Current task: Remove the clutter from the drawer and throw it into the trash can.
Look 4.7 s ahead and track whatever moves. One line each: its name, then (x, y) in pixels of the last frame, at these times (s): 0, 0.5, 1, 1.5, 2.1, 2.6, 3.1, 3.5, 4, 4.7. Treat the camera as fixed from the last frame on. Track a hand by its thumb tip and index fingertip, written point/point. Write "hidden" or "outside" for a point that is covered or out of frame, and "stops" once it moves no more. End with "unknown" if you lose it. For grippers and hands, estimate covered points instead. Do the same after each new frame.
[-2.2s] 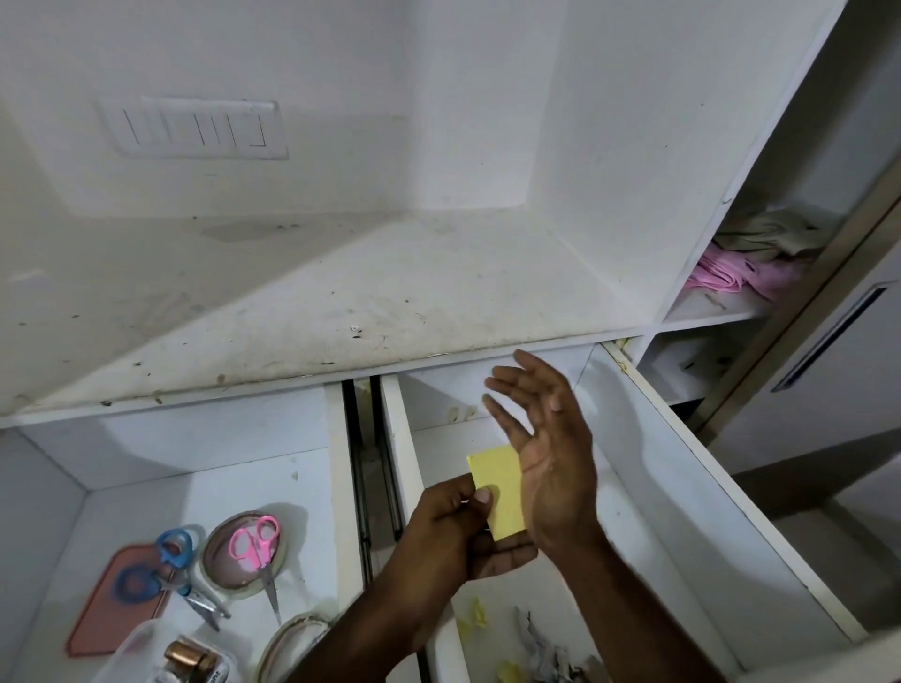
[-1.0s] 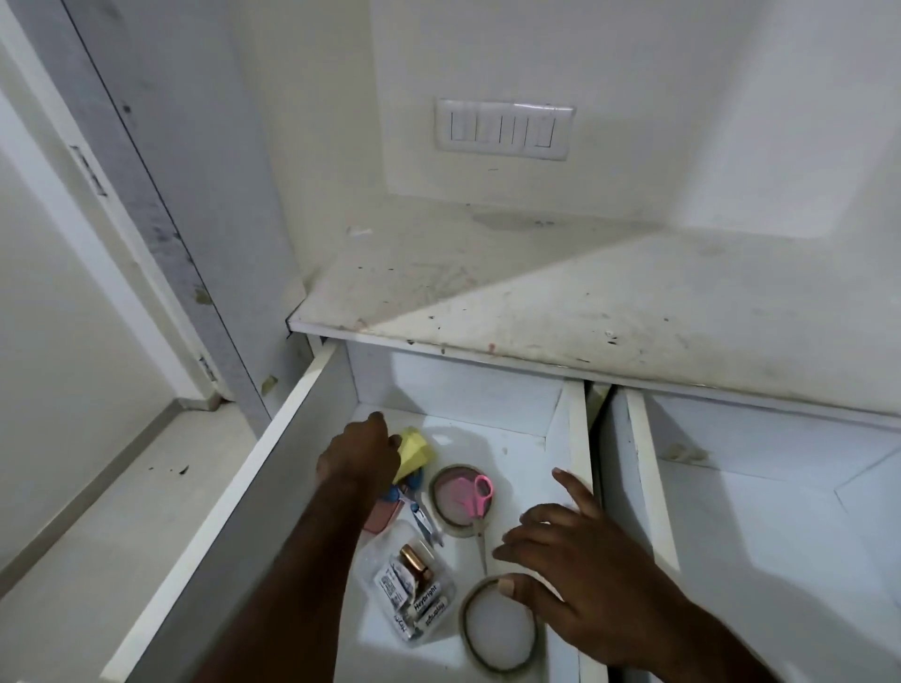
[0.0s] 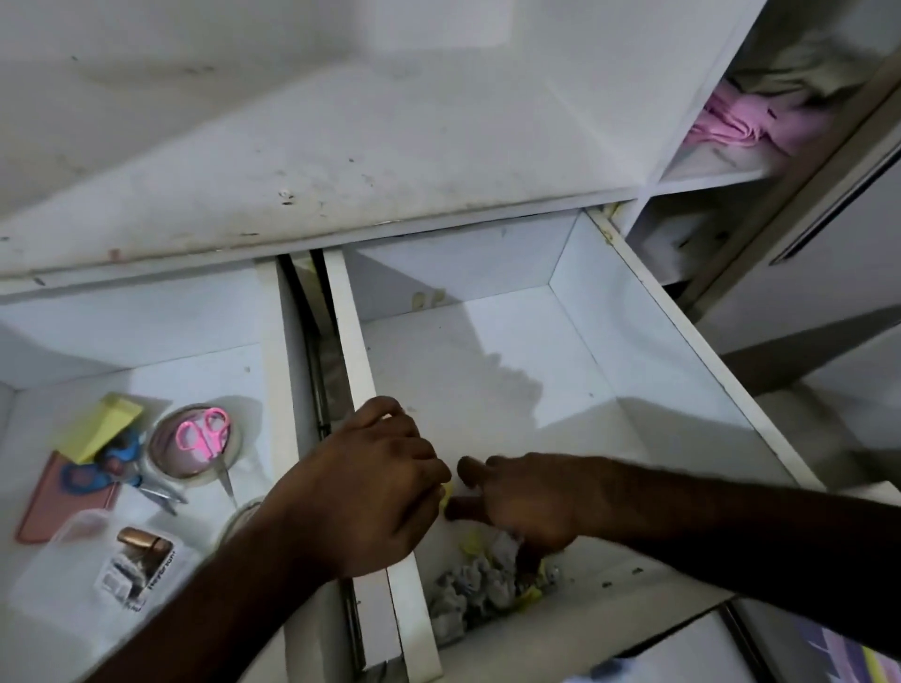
white battery: hidden (499, 513) (497, 449) (430, 431) (306, 400) (143, 455) hidden hidden hidden hidden
bunch of crumpled white paper scraps: (476, 589) (476, 589) (476, 589) (476, 589) (476, 589) (476, 589) (476, 589) (476, 589) (476, 589) (531, 577)
left hand: (440, 483)/(432, 490) (442, 490)/(461, 474) (512, 449)/(478, 433) (494, 450)/(483, 447) (265, 425)/(279, 416) (102, 514)/(133, 477) (10, 528)/(52, 465) (339, 476)/(367, 442) (449, 506)/(460, 491) (505, 605)/(491, 571)
right hand: (531, 558)/(451, 501) (506, 544)/(493, 526) (497, 448)/(485, 444) (500, 508)/(471, 467) (312, 408)/(292, 406) (122, 468)/(140, 462) (91, 518)/(56, 507) (379, 417)/(367, 416) (526, 568)/(454, 507) (568, 538)/(550, 546)

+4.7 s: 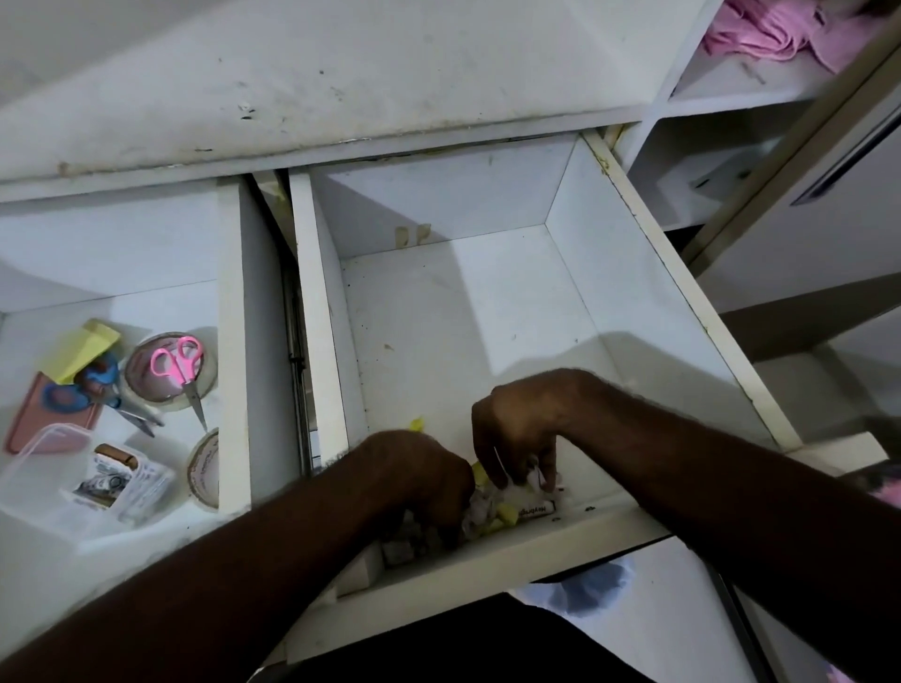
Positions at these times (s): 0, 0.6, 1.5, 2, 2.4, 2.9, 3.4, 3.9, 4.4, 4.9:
white battery with dark lettering: (535, 510) (535, 510) (535, 510) (535, 510) (535, 510) (535, 510) (535, 510) (535, 510) (535, 510) (528, 444)
bunch of crumpled white paper scraps: (476, 507) (473, 434) (488, 314) (761, 648) (717, 618) (701, 607) hidden hidden hidden hidden
left hand: (459, 534)/(454, 504) (459, 465)/(473, 446) (459, 306)/(485, 246) (713, 517)/(789, 500) unknown
right hand: (529, 476)/(511, 482) (492, 388)/(470, 397) (473, 255)/(435, 287) (785, 525)/(732, 518) unknown

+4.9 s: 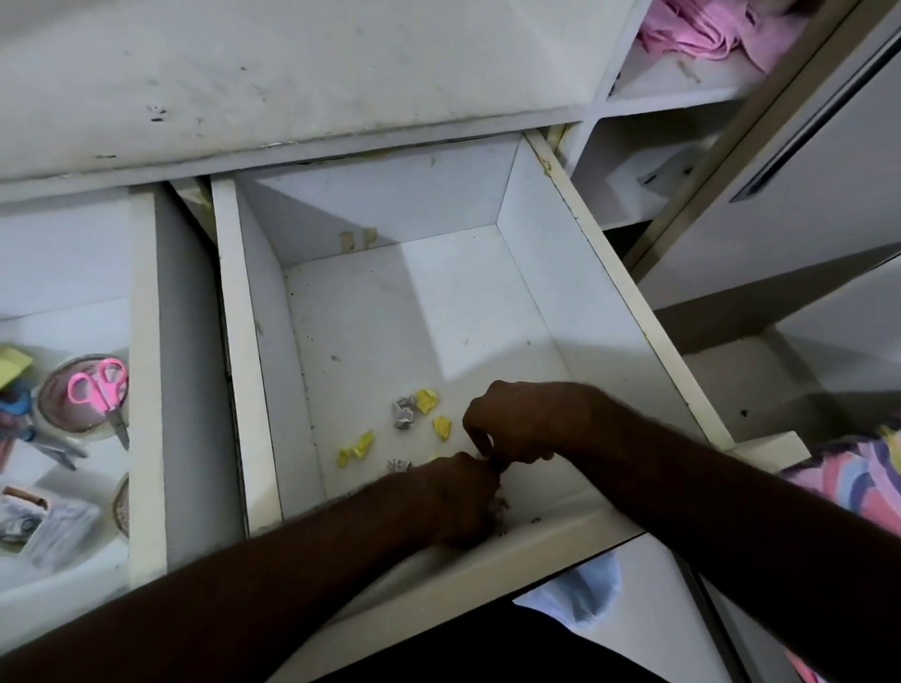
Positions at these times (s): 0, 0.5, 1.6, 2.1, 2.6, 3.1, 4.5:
white battery with dark lettering: (464, 464) (436, 382) hidden hidden hidden hidden hidden
bunch of yellow and white paper scraps: (401, 427) (401, 427) (401, 427) (401, 427) (401, 427) (401, 427) (436, 474)
left hand: (492, 515)/(484, 477) (425, 363)/(445, 397) outside (47, 451)/(76, 366) (368, 441)/(378, 403) (395, 517)/(400, 465) (393, 450)/(400, 461)
right hand: (501, 450)/(496, 441) (433, 369)/(417, 340) outside (167, 340)/(163, 333) (455, 452)/(408, 363) (505, 502)/(459, 478) (453, 503)/(441, 485)

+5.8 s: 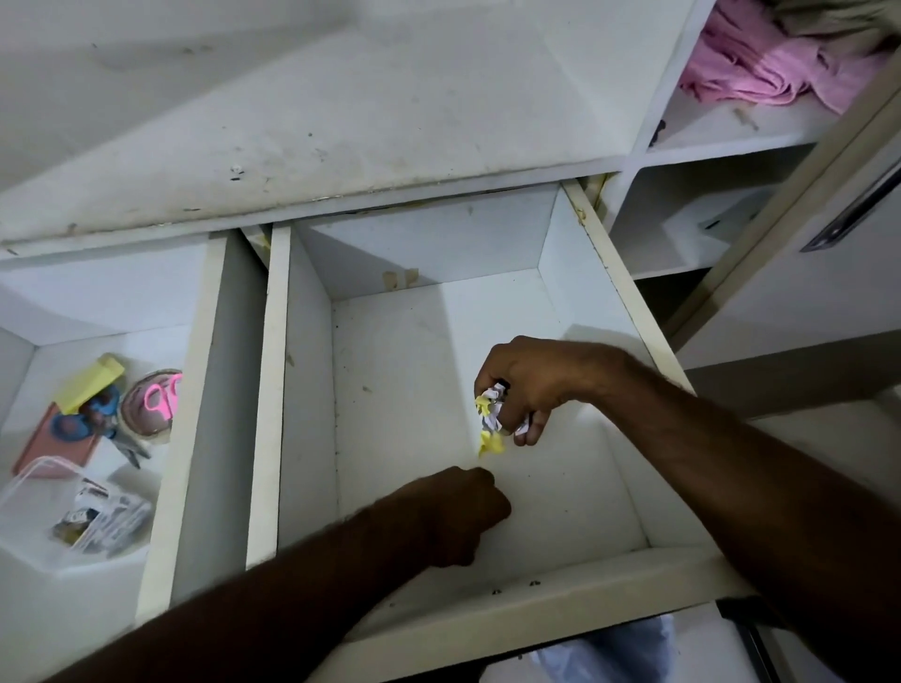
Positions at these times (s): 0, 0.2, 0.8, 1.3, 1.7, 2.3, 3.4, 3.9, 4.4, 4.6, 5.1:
bunch of yellow and white paper scraps: (494, 415) (497, 406) (830, 597) outside hidden hidden (592, 625) stops
tiny yellow paper scrap: hidden (397, 555) hidden hidden hidden hidden hidden (644, 471) outside outside hidden
left hand: (472, 535)/(483, 515) (476, 511)/(470, 501) (748, 593)/(789, 608) (735, 671)/outside unknown
right hand: (512, 429)/(494, 418) (517, 420)/(499, 408) (896, 649)/(888, 608) outside unknown

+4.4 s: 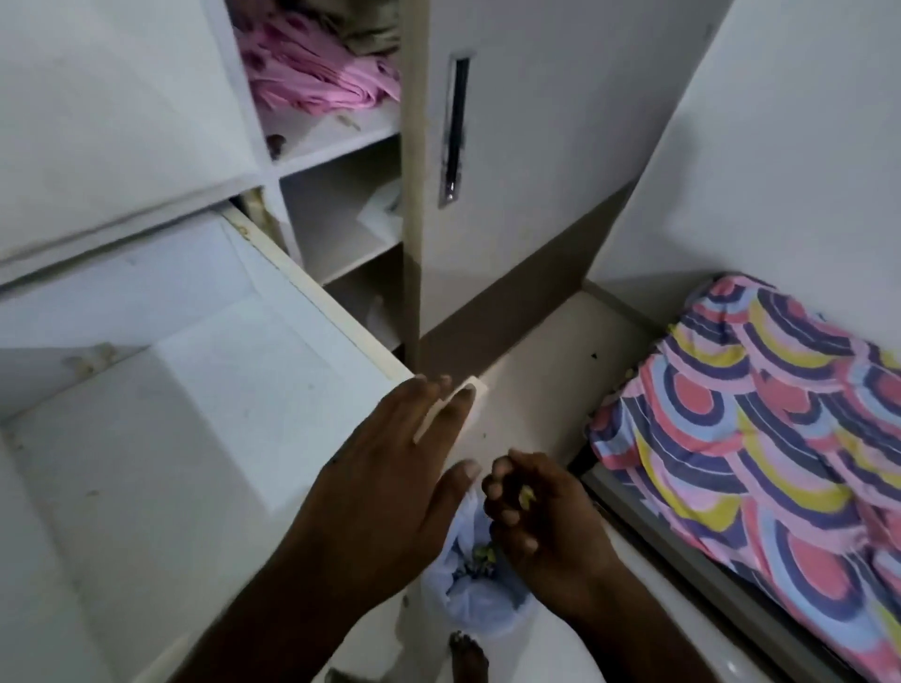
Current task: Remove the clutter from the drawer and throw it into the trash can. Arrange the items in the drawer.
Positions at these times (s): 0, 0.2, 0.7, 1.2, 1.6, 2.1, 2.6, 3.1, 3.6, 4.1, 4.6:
pink-handled scissors: outside outside outside outside outside outside outside outside outside outside (36, 417)
tiny yellow paper scrap: (527, 497) (546, 532) hidden hidden hidden hidden hidden hidden hidden hidden hidden
left hand: (477, 455)/(467, 397) (473, 463)/(460, 386) (460, 488)/(458, 397) (257, 469)/(272, 447) outside outside outside outside outside outside outside
right hand: (509, 456)/(497, 479) (542, 506)/(525, 511) (562, 428)/(542, 425) (311, 419)/(303, 375) (217, 474)/(232, 411) outside outside outside outside outside (98, 412)/(85, 415)

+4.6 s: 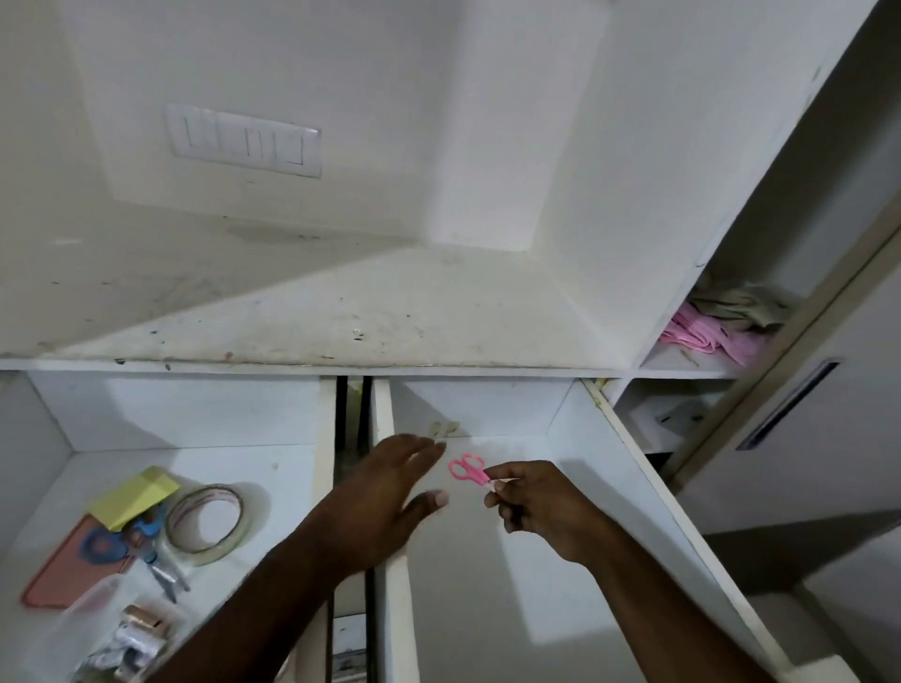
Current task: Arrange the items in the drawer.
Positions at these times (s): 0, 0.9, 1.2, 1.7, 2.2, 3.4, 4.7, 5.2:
yellow sticky note pad: (134, 497) (134, 497) (134, 497) (134, 497) (134, 497) (134, 497) (260, 422) (436, 403)
pink-handled scissors: (476, 472) (525, 455) (539, 450) stops
roll of masking tape: (207, 522) (207, 522) (207, 522) (255, 482) (316, 430) (440, 472) stops
left hand: (449, 497)/(445, 441) (443, 499)/(442, 466) (299, 449)/(300, 451) (222, 546)/(233, 487) (282, 384)/(329, 411) (315, 429)/(335, 403) (210, 423)/(244, 413) (379, 459)/(396, 409)
right hand: (496, 487)/(482, 482) (498, 419)/(498, 409) (324, 462)/(319, 403) (265, 543)/(261, 479) (287, 484)/(322, 383) (416, 428)/(417, 408) (312, 477)/(306, 422) (458, 405)/(453, 398)

